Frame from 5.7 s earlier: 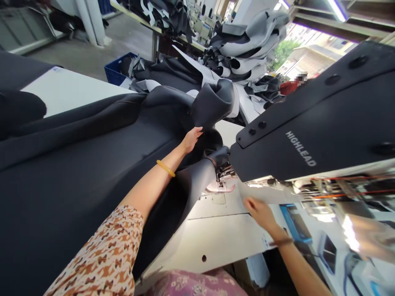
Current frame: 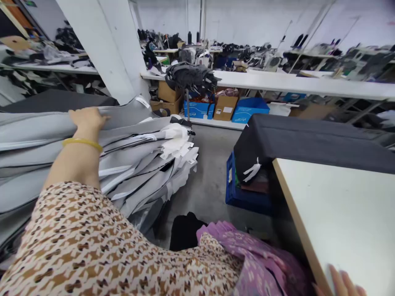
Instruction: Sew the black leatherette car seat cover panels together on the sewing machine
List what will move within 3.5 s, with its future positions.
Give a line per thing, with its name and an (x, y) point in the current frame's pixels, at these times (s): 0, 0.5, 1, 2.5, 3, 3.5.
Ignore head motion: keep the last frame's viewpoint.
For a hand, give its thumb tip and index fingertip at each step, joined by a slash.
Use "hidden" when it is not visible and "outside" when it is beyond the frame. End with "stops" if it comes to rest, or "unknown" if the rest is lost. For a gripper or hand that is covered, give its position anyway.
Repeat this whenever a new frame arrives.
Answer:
black seat cover with grey backing: (68, 122) (189, 118) outside outside outside outside

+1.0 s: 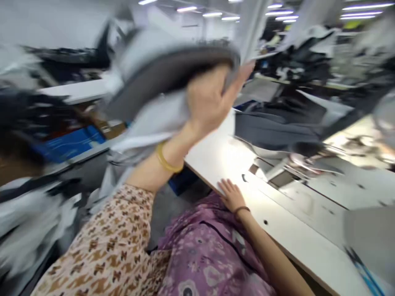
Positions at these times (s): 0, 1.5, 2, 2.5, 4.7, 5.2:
black seat cover with grey backing: (157, 95) (236, 137) (218, 147) (222, 144) (232, 141) (237, 139)
left hand: (254, 89)/(240, 101) (285, 199)/(254, 182) (286, 226)/(268, 213) unknown

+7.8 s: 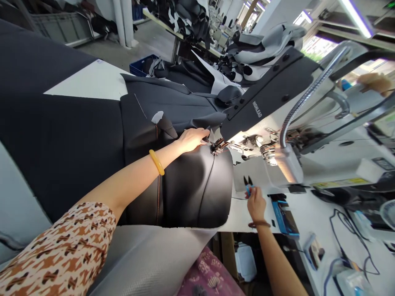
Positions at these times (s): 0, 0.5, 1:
black seat cover with grey backing: (99, 156) (98, 154) (89, 159)
left hand: (206, 142)/(205, 138) (206, 142)/(206, 137) (185, 132)/(190, 112)

